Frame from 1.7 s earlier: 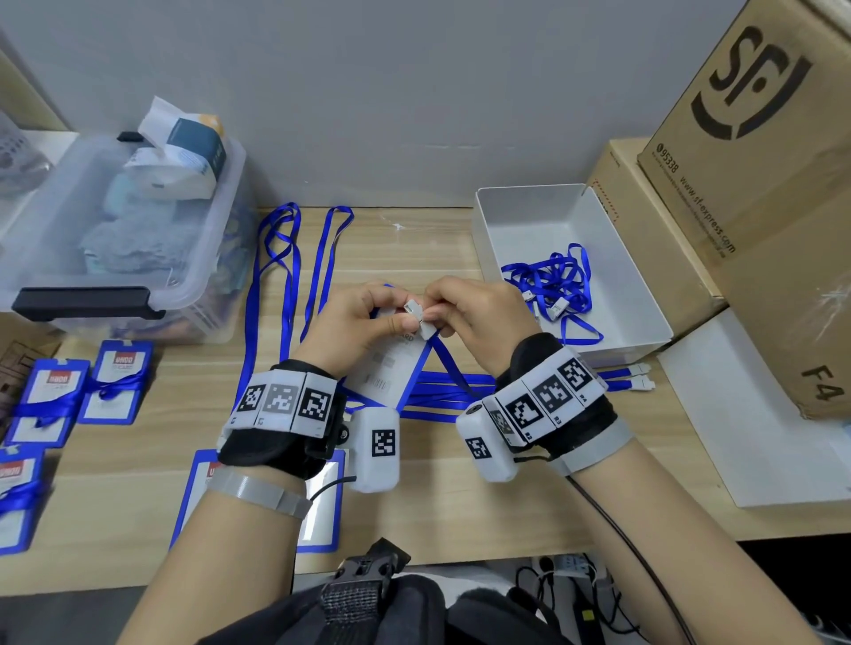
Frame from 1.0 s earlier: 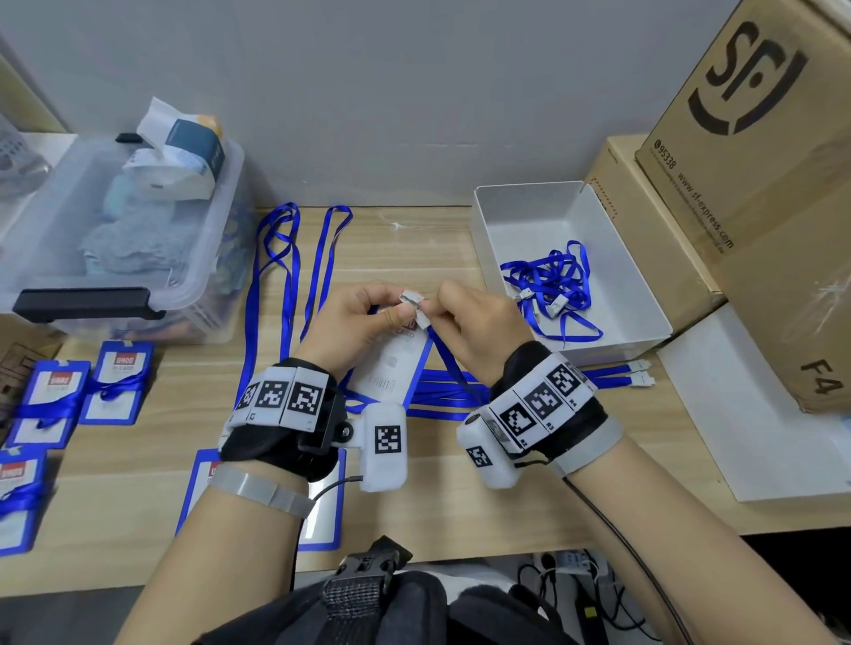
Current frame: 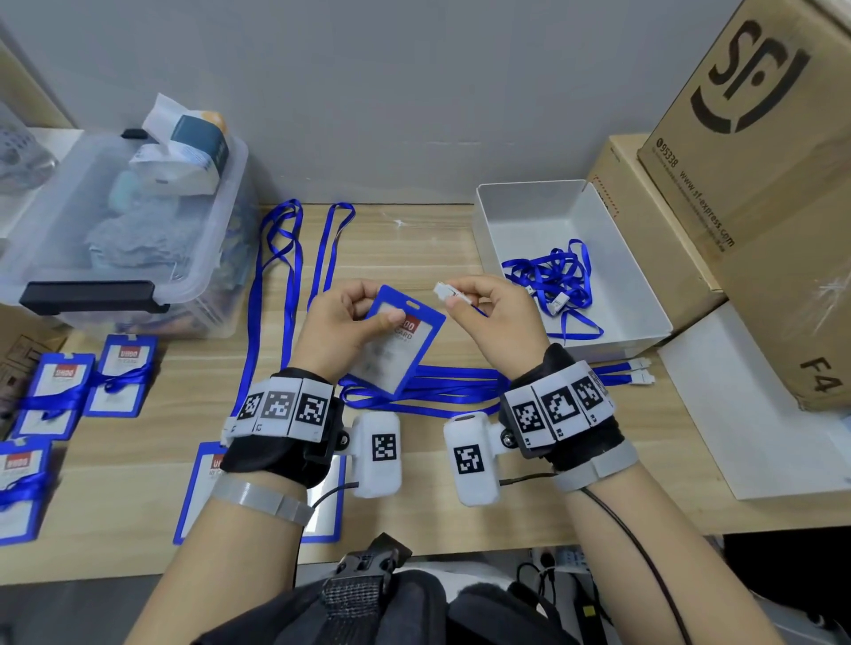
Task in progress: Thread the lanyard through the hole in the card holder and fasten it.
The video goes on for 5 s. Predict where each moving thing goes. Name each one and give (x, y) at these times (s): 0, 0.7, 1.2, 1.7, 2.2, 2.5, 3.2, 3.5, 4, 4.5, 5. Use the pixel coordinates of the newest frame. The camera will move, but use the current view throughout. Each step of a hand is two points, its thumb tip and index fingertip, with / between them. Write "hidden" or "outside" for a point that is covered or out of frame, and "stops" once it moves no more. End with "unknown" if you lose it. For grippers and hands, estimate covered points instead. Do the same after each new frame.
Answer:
blue card holder: (396, 340) (399, 337) (399, 343) (396, 354) (393, 357) (396, 356) (398, 353) (390, 356) (289, 404) (300, 459) (344, 474)
blue lanyard with white clip: (452, 380) (453, 381) (450, 383) (456, 388) (463, 389) (465, 390) (487, 385) (484, 379) (412, 298) (385, 309) (379, 304)
left hand: (401, 311)/(398, 295) (404, 304)/(412, 290) (407, 307)/(426, 274) (408, 316)/(428, 281) (411, 321)/(429, 285) (417, 319)/(434, 287) (417, 320)/(435, 287) (402, 326)/(408, 327) (283, 373)/(294, 368) (287, 425)/(286, 423) (329, 445)/(318, 436)
right hand: (443, 291)/(437, 281) (452, 301)/(438, 293) (439, 314)/(447, 321) (426, 328)/(430, 336) (428, 324)/(432, 339) (414, 328)/(434, 343) (439, 339)/(431, 340) (429, 334)/(420, 322) (426, 293)/(418, 293) (412, 248)/(398, 244) (403, 288)/(381, 233)

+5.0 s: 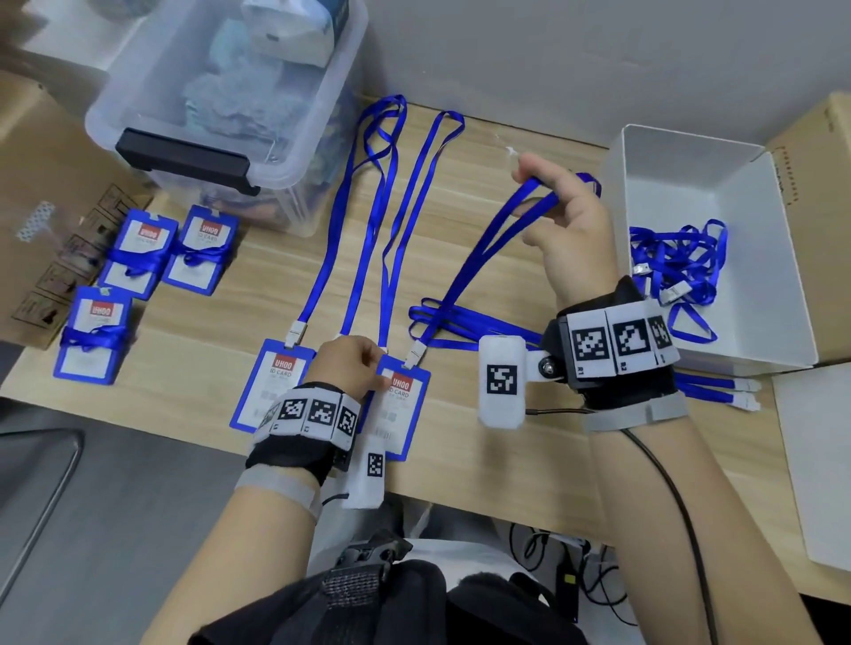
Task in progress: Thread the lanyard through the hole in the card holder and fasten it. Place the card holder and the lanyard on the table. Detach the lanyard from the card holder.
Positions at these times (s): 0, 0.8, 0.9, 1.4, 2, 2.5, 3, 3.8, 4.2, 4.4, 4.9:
blue lanyard with white clip: (487, 245) (448, 164) (446, 163) (435, 202) (434, 218) stops
blue card holder: (201, 250) (201, 250) (201, 250) (201, 250) (201, 250) (212, 250) (254, 270) (480, 272) (512, 326) (498, 305) (506, 333)
blue lanyard with white clip: (201, 254) (201, 254) (201, 254) (201, 254) (201, 254) (218, 259) (259, 276) (481, 268) (590, 253) (635, 310) (543, 339)
left hand: (390, 377)/(381, 365) (430, 243)/(440, 234) (428, 243)/(433, 244) (430, 245)/(433, 247) (287, 230)/(293, 219) (198, 250)/(201, 221) (258, 267)/(260, 238) (480, 257)/(487, 245) (512, 313)/(496, 296) (494, 289)/(485, 289) (505, 325)/(555, 271)
right hand: (525, 234)/(519, 160) (457, 91)/(449, 46) (455, 89)/(446, 51) (453, 130)/(452, 108) (325, 239)/(312, 228) (222, 258)/(219, 236) (284, 263)/(268, 240) (511, 270)/(521, 275) (689, 236)/(674, 239) (674, 250)/(670, 265) (578, 280)/(598, 274)

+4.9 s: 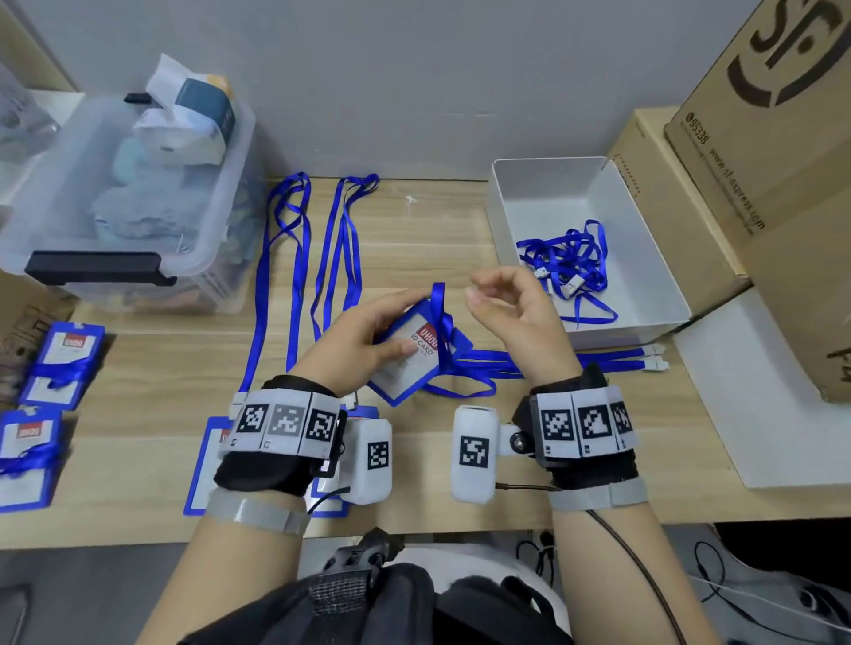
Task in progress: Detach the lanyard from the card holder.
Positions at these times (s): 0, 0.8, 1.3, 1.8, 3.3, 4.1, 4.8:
blue card holder: (415, 351) (401, 359) (432, 375) (443, 376) (423, 368) (414, 353) (407, 354)
blue lanyard with white clip: (448, 348) (478, 367) (486, 372) (485, 379) (460, 363) (470, 374) (466, 379)
left hand: (415, 346)/(439, 290) (427, 334)/(443, 293) (442, 322)/(450, 323) (433, 315)/(452, 324) (419, 288)/(438, 309) (435, 331)/(430, 301) (433, 326)/(423, 310)
right hand: (457, 292)/(473, 284) (459, 323)/(454, 324) (446, 304)/(464, 294) (436, 311)/(442, 302) (411, 327)/(431, 324) (441, 288)/(444, 297) (443, 288)/(447, 301)

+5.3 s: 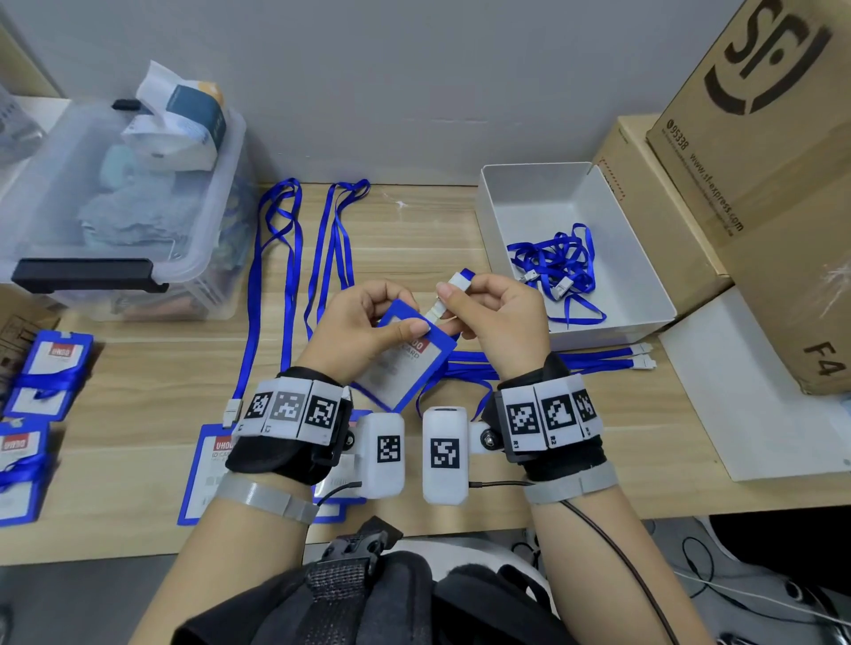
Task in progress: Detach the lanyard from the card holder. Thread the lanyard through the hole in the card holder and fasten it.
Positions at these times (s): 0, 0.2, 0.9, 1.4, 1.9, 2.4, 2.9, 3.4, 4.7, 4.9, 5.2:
blue card holder: (402, 356) (411, 344) (419, 350) (492, 304) (494, 268) (466, 289) (461, 319) (450, 331) (429, 338) (417, 342) (418, 341)
blue lanyard with white clip: (460, 376) (455, 373) (503, 219) (528, 249) (583, 207) (560, 267) (563, 274) stops
blue lanyard with white clip: (578, 367) (578, 367) (578, 367) (578, 367) (578, 367) (578, 367) (578, 367) (550, 352) (470, 335) (469, 348) (474, 352)
left hand: (429, 322)/(417, 312) (424, 324)/(412, 312) (449, 327)/(463, 284) (523, 276)/(547, 227) (512, 234)/(510, 199) (466, 250)/(475, 248) (460, 277)/(468, 286) (453, 286)/(460, 295) (438, 287)/(461, 293) (438, 294)/(455, 297) (444, 293)/(456, 296)
right hand: (440, 284)/(446, 297) (449, 283)/(457, 294) (568, 160)/(551, 181) (504, 257)/(491, 258) (622, 166)/(618, 178) (563, 284)/(562, 276) (617, 367)/(646, 363) (621, 367)/(625, 366) (448, 291)/(448, 260) (453, 284)/(445, 263) (453, 279)/(451, 276)

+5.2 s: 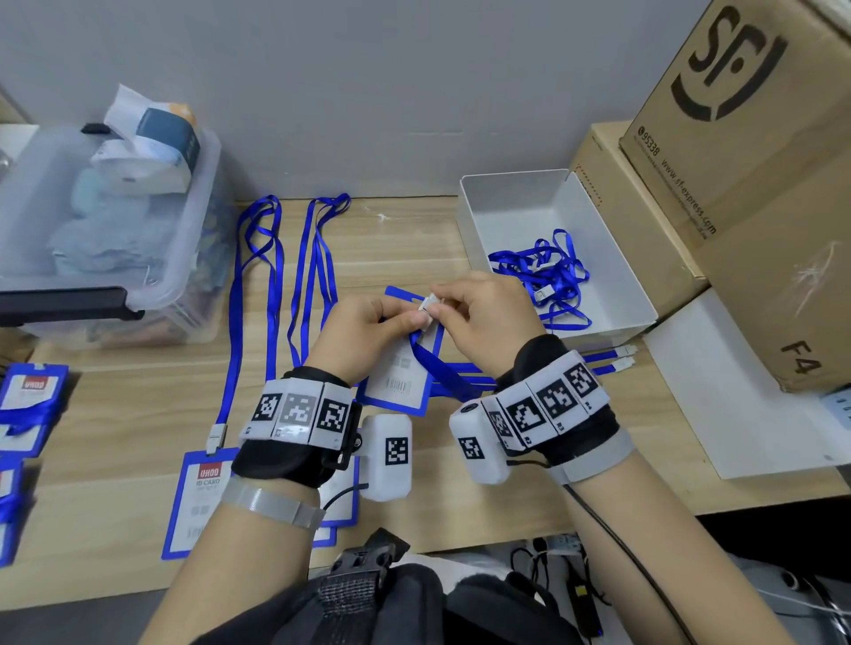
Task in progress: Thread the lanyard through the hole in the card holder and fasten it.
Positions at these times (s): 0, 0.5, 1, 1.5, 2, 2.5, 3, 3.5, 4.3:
blue card holder: (400, 359) (404, 356) (399, 361) (399, 355) (399, 331) (400, 349) (402, 351) (407, 354) (387, 348)
blue lanyard with white clip: (449, 376) (446, 372) (453, 375) (463, 373) (467, 378) stops
left hand: (424, 309)/(437, 313) (421, 308)/(431, 311) (423, 319)/(436, 311) (432, 326)/(441, 314) (406, 313)/(392, 276) (408, 314)/(421, 284) (416, 318)/(425, 273) (428, 322)/(440, 287) (403, 312)/(411, 312)
right hand: (432, 296)/(431, 292) (434, 314)/(423, 289) (428, 314)/(423, 284) (448, 279)/(433, 294) (482, 277)/(470, 289) (436, 316)/(435, 322) (435, 326)/(434, 331) (434, 312)/(443, 317) (431, 337)/(445, 310)

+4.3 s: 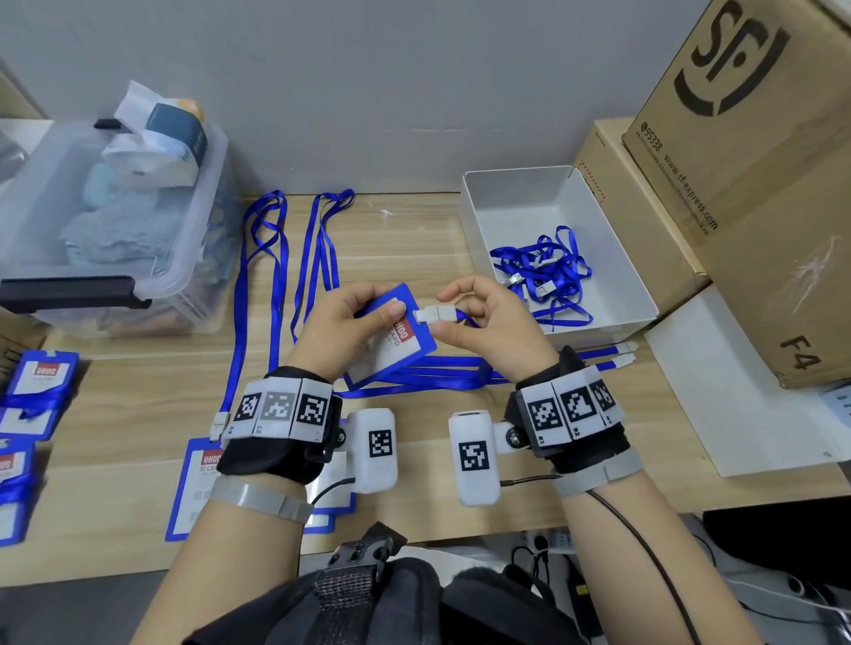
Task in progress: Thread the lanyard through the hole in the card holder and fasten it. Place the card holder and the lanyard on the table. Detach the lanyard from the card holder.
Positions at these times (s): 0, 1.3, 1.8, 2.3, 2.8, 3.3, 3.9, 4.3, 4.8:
blue card holder: (386, 338) (256, 477) (267, 488) stops
blue lanyard with white clip: (459, 372) (312, 294) (295, 230) (300, 268) (293, 287) stops
blue card holder: (12, 492) (12, 492) (12, 492) (12, 492) (12, 492) (7, 469) (93, 419) (253, 357) (366, 368)
blue lanyard with white clip: (13, 491) (13, 491) (13, 491) (13, 491) (13, 491) (22, 481) (96, 419) (250, 356) (364, 368)
left hand: (401, 302)/(409, 302) (226, 449)/(221, 426) (303, 301)/(288, 275) (292, 305)/(286, 281) (238, 325)/(243, 310) (11, 475)/outside (92, 403)/(94, 392) (257, 379)/(261, 329) (349, 373)/(355, 336)
right hand: (428, 326)/(442, 300) (322, 194)/(313, 214) (294, 197)/(255, 151) (287, 205)/(279, 178) (256, 278)/(247, 271) (76, 433)/(85, 425) (120, 406)/(106, 386) (279, 348)/(271, 343) (441, 294)/(431, 297)

